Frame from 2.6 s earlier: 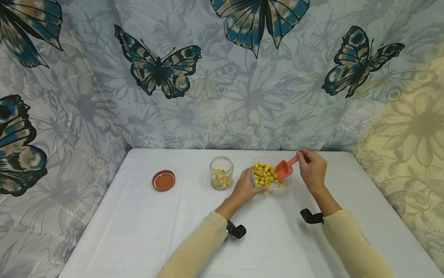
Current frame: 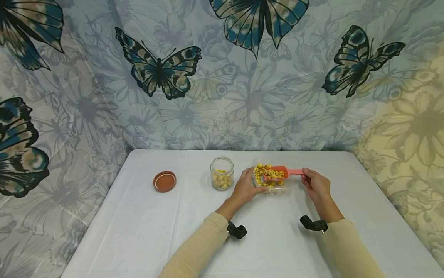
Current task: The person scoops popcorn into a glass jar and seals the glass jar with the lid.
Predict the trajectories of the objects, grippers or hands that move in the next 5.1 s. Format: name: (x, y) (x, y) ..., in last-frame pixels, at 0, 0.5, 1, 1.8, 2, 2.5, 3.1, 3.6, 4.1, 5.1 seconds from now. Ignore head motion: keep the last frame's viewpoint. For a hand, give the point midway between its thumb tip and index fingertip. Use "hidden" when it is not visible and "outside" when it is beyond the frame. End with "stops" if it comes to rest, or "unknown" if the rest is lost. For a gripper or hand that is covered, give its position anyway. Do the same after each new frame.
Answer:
pink plastic scoop: (282, 173) (282, 173) (282, 173) (282, 172) (282, 171) (282, 169) (281, 166) (278, 163) (272, 158) (260, 152)
right hand: (311, 168) (311, 167) (311, 168) (312, 166) (312, 165) (312, 163) (311, 160) (308, 156) (302, 151) (290, 145)

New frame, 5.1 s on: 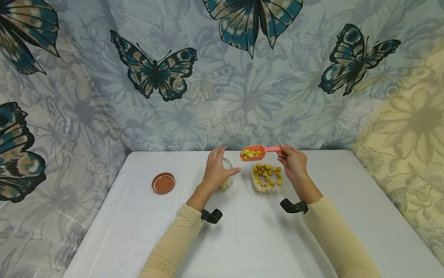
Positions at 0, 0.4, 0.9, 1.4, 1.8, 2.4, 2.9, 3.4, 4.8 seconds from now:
pink plastic scoop: (258, 152) (250, 154) (246, 153) (244, 155) (243, 156) (243, 157) (238, 154) stops
left hand: (239, 158) (232, 159) (229, 163) (226, 165) stops
right hand: (287, 145) (280, 146) (275, 145) (272, 146) (272, 146) (270, 145) (263, 139) (254, 134) (263, 137)

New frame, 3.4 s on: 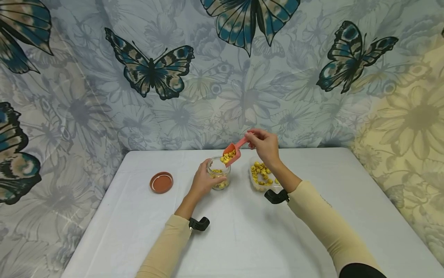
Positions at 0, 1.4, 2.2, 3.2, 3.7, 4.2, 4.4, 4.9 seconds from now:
pink plastic scoop: (234, 151) (237, 152) (241, 150) (253, 151) (258, 148) (263, 148) (264, 147) (269, 147)
left hand: (224, 168) (223, 168) (224, 168) (225, 161) (229, 158) unknown
right hand: (252, 132) (261, 136) (269, 135) (282, 135) (287, 132) (293, 131) (294, 130) (299, 130)

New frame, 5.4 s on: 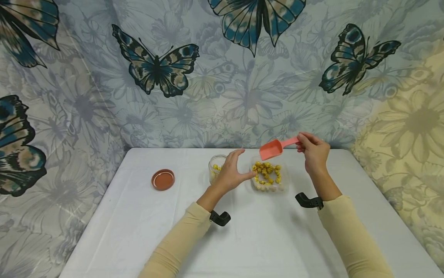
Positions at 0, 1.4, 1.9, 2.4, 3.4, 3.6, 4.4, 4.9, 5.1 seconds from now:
pink plastic scoop: (275, 148) (281, 159) (279, 162) (271, 165) (271, 170) (272, 169) (277, 168) stops
left hand: (257, 161) (264, 172) stops
right hand: (306, 132) (304, 143) (299, 147) (295, 150) (295, 158) (297, 159) (304, 161) stops

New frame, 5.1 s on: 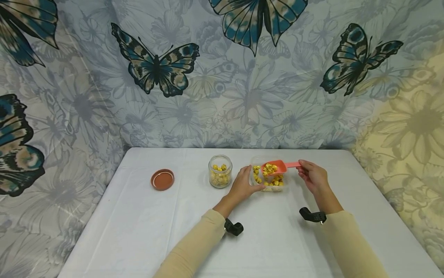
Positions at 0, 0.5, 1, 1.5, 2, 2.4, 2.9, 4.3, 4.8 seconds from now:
pink plastic scoop: (279, 168) (278, 168) (281, 166) (281, 164) (280, 162) (279, 161) (279, 160) (275, 156) (271, 155)
right hand: (307, 160) (306, 160) (308, 158) (309, 157) (309, 154) (308, 154) (308, 152) (304, 147) (300, 146)

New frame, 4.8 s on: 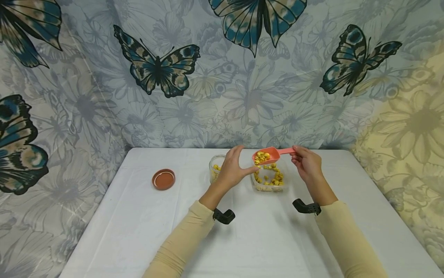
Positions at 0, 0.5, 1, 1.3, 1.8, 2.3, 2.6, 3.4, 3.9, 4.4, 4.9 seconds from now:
pink plastic scoop: (271, 155) (266, 154) (261, 152) (257, 151) (251, 152) (247, 155) (246, 156) (245, 154) (242, 153) (238, 151) (234, 152)
left hand: (257, 156) (248, 154) (242, 154) (236, 154) (230, 158) (226, 162) (226, 165) stops
right hand: (300, 145) (295, 144) (290, 142) (286, 142) (279, 143) (275, 145) (274, 145) (273, 144) (268, 139) (258, 134) (249, 134)

